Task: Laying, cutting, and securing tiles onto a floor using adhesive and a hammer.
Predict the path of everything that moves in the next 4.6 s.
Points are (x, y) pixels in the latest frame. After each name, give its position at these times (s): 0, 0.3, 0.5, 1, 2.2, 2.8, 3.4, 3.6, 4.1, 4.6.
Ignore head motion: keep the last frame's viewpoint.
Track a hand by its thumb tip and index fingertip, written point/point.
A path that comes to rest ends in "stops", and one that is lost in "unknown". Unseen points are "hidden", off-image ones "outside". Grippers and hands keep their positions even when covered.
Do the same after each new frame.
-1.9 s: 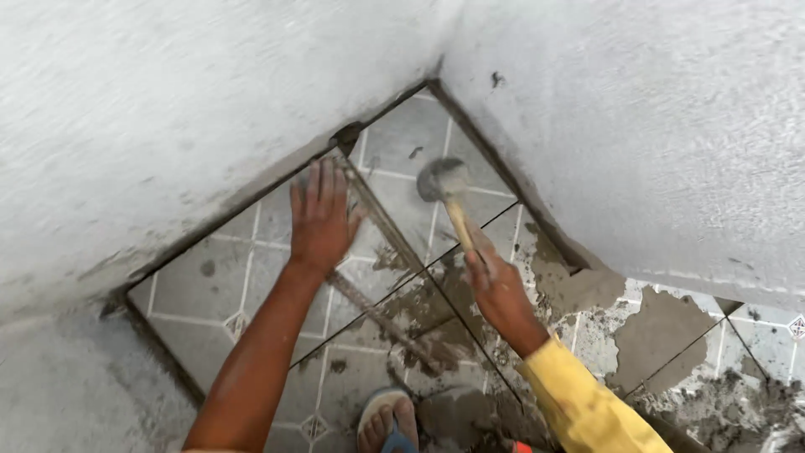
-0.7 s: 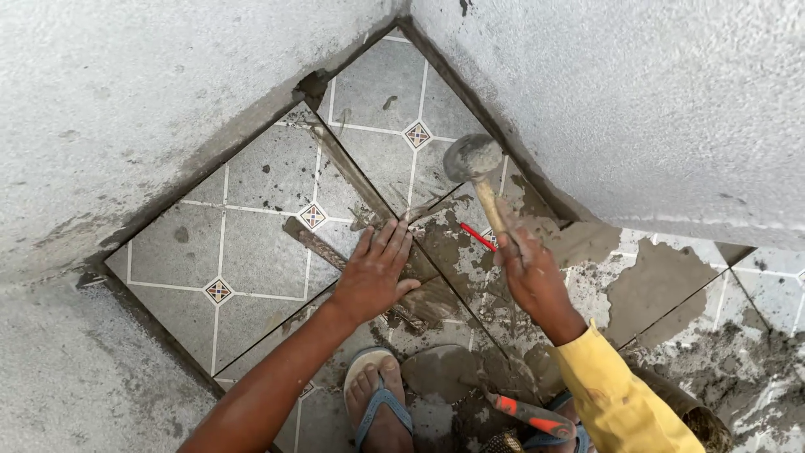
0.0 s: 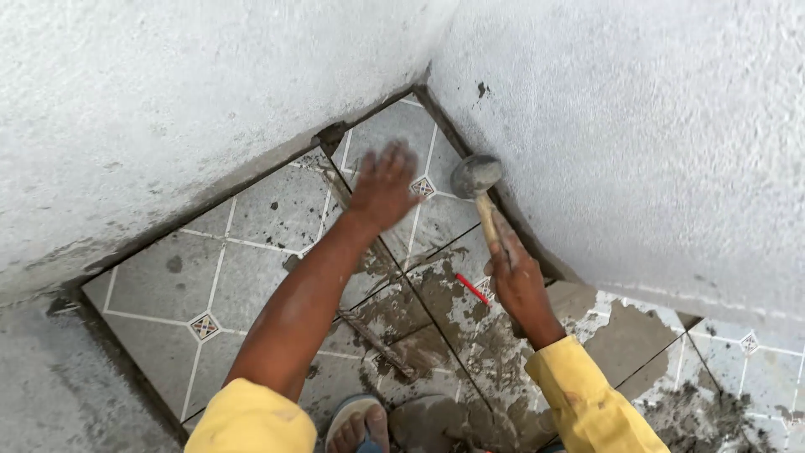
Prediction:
grey rubber mallet with wooden handle: (484, 208) (453, 161) (446, 157) (437, 123) (495, 236) (478, 254) (445, 244) (461, 293) (428, 329) (429, 251)
left hand: (421, 198)/(412, 151) (410, 185)/(388, 128) (409, 185)/(387, 127) (407, 186)/(388, 127) (437, 317)/(427, 268) (396, 290)/(389, 241) (358, 232)/(346, 198) (300, 226)/(293, 223) (292, 263)/(294, 248) (365, 249)/(356, 199)
right hand: (492, 243)/(495, 213) (465, 200)/(466, 188) (459, 189)/(460, 175) (450, 164)/(450, 139) (509, 278)/(509, 270) (492, 291)/(491, 271) (462, 287)/(463, 254) (479, 335)/(473, 301) (446, 374)/(444, 331) (445, 295)/(445, 258)

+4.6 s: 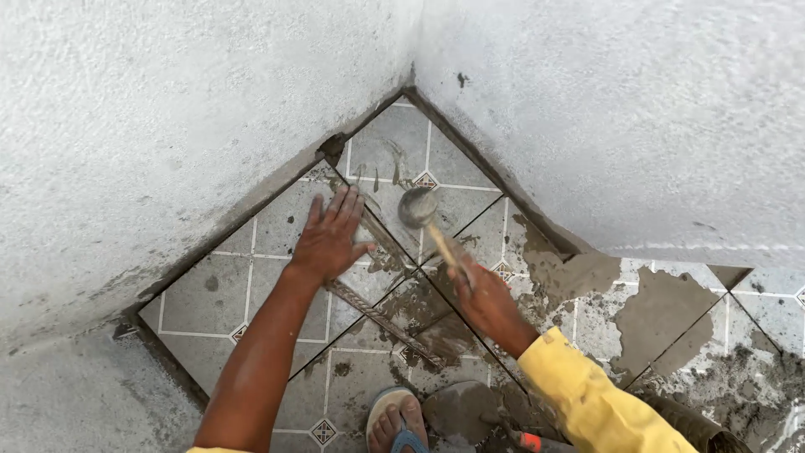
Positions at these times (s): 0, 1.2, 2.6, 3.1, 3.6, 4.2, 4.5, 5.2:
grey rubber mallet with wooden handle: (434, 234) (404, 176) (498, 207) (516, 357) (511, 358) (536, 343) stops
steel trowel with orange and grey handle: (491, 422) (491, 422) (491, 422) (491, 422) (491, 422) (492, 417) (477, 396) (432, 255)
left hand: (375, 242)/(361, 196) (376, 245)/(370, 198) (460, 261)/(455, 225) (336, 284)/(338, 268) (415, 293)/(408, 251) (365, 257)/(385, 241) (377, 242)/(383, 211) (359, 227)/(371, 202)
right hand: (455, 274)/(451, 239) (417, 215)/(421, 213) (518, 242)/(516, 226) (547, 388)/(545, 346) (539, 392)/(537, 356) outside/(517, 415) (526, 425)/(511, 404) (464, 263)/(474, 249)

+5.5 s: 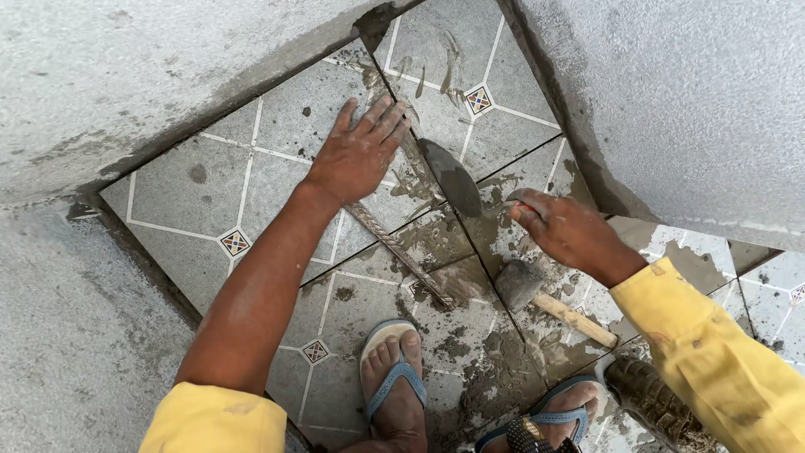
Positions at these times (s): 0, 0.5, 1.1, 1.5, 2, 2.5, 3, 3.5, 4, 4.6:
steel trowel with orange and grey handle: (472, 196) (476, 192) (479, 191) (469, 205) (450, 206) (450, 206) (537, 212) (518, 205) (526, 189) (523, 187)
left hand: (387, 151)/(406, 122) (383, 151)/(407, 122) (371, 151)/(407, 123) (397, 178)/(410, 125) (394, 181)/(411, 125) stops
right hand: (517, 213)/(520, 197) (519, 205)/(523, 194) (520, 205)/(520, 193) (512, 227)/(515, 207) (482, 240)/(498, 211) (491, 243)/(502, 213) (566, 255)/(577, 254) (558, 249)/(572, 234) (566, 220)/(583, 219) (568, 215)/(578, 203)

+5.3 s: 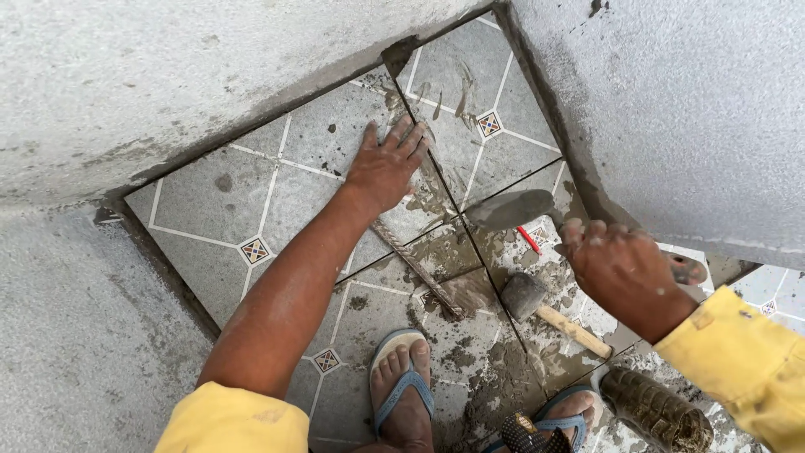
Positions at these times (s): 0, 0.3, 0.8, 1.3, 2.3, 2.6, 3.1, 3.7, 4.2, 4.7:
steel trowel with orange and grey handle: (531, 210) (532, 212) (532, 210) (492, 223) (477, 224) (468, 240) (463, 236) (467, 237) (553, 205) (557, 206)
right hand: (583, 243)/(587, 229) (582, 258)/(582, 230) (564, 252)/(578, 242) (499, 279)/(510, 257) (468, 271)/(482, 261) (446, 284)/(469, 270) (434, 288)/(456, 274) (442, 284)/(460, 275) (582, 260)/(586, 256) (598, 249)/(596, 241)

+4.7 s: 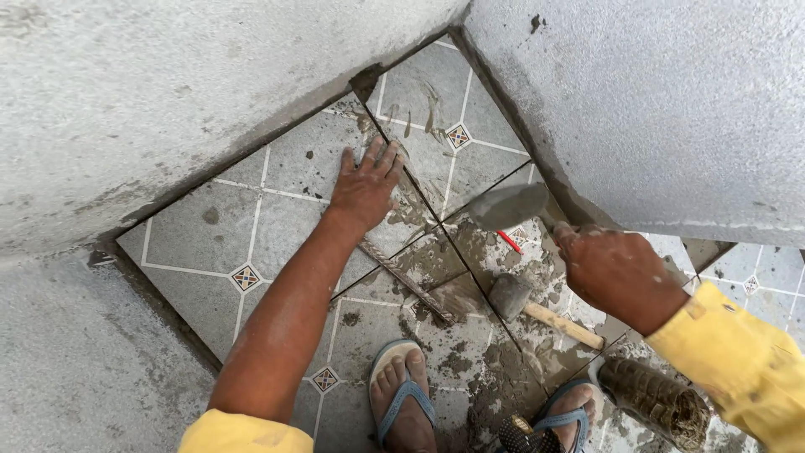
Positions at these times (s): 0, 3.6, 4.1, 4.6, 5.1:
steel rebar chisel: (396, 273) (515, 278) (511, 141) (510, 93) (510, 54)
teal-headed hammer with wooden handle: hidden hidden hidden (640, 246) (622, 110)
left hand: (393, 204)/(401, 156) (488, 267)/(512, 262) (510, 142)/(519, 130) (511, 94)/(522, 78) (520, 69)/(534, 30)
right hand: (568, 245)/(567, 237) (552, 421)/(557, 410) unknown

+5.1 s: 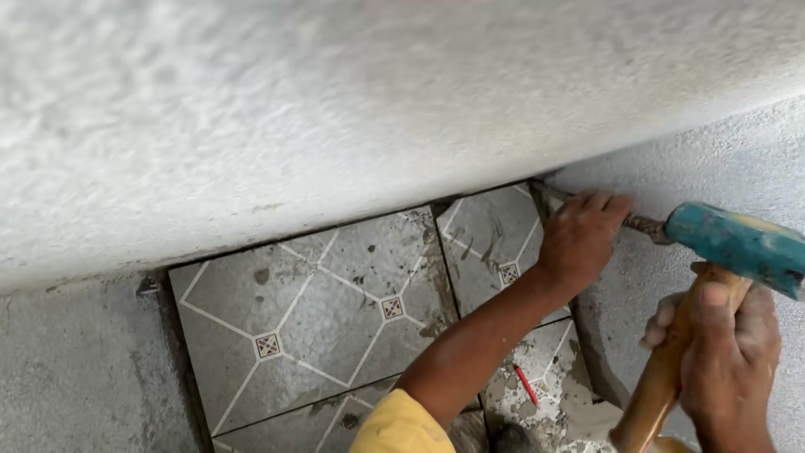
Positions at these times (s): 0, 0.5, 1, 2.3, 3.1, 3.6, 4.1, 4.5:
steel trowel with orange and grey handle: hidden hidden hidden hidden outside outside outside (544, 392)
steel rebar chisel: (601, 211) (604, 206) (603, 199) (315, 357) (284, 335) stops
teal-headed hammer with wooden handle: (704, 302) (735, 323) (710, 298) hidden outside stops
left hand: (603, 223)/(626, 198) (604, 215)/(625, 194) (596, 212)/(624, 188) (364, 335)/(378, 300) (420, 321)/(423, 290) (466, 325)/(460, 264) (462, 322)/(454, 261) (462, 320)/(456, 261)
right hand: (725, 287)/(714, 283) (751, 297)/(727, 283) (728, 279)/(708, 276) unknown

